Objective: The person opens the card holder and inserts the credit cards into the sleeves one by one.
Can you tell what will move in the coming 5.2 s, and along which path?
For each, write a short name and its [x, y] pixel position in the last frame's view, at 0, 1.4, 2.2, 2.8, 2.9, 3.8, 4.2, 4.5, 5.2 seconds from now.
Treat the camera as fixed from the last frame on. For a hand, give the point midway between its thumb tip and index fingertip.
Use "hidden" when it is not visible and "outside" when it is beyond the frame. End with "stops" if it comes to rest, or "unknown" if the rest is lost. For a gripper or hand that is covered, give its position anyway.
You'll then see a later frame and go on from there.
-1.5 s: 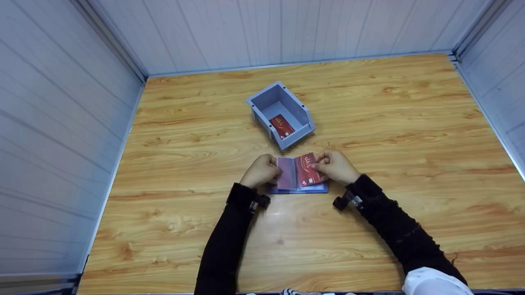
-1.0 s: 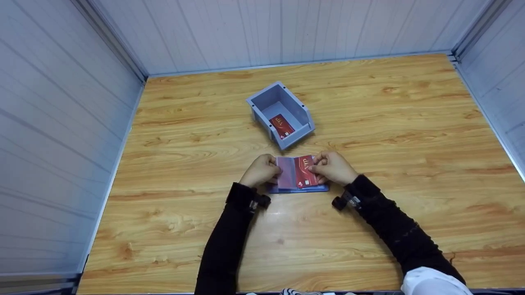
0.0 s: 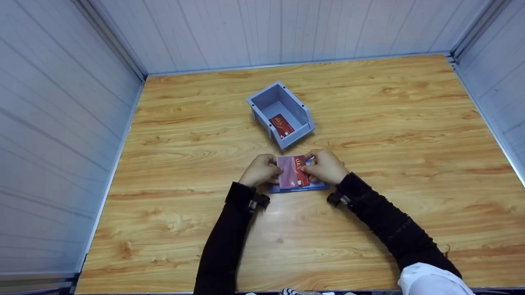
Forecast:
red VIP card: [299, 171] [286, 173] stops
left hand: [279, 169] [275, 167] [276, 163] [291, 122] [288, 119] [288, 124] [288, 125] [287, 122] [284, 117]
right hand: [299, 163] [314, 161] stops

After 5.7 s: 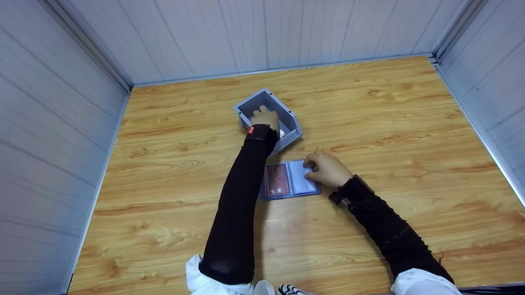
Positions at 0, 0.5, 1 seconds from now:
red VIP card: hidden [277, 134] [278, 121]
left hand: [271, 123] [271, 115] [269, 110]

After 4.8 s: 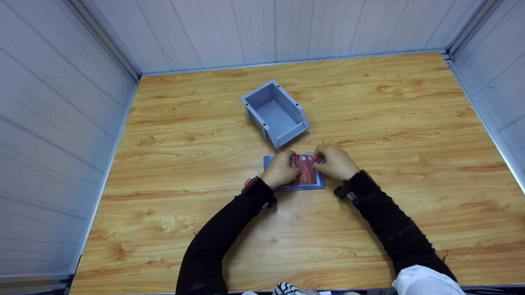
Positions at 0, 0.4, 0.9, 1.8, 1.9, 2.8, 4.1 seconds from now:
blue card holder: [294, 172] [294, 173] [294, 173] [295, 173] [295, 173] [303, 172] [308, 172]
left hand: [295, 160] [293, 162] [269, 155] [266, 156] [269, 160] [291, 162] [306, 172]
right hand: [312, 162] [311, 163] [311, 163] [311, 163] [311, 163] [313, 163] [331, 167]

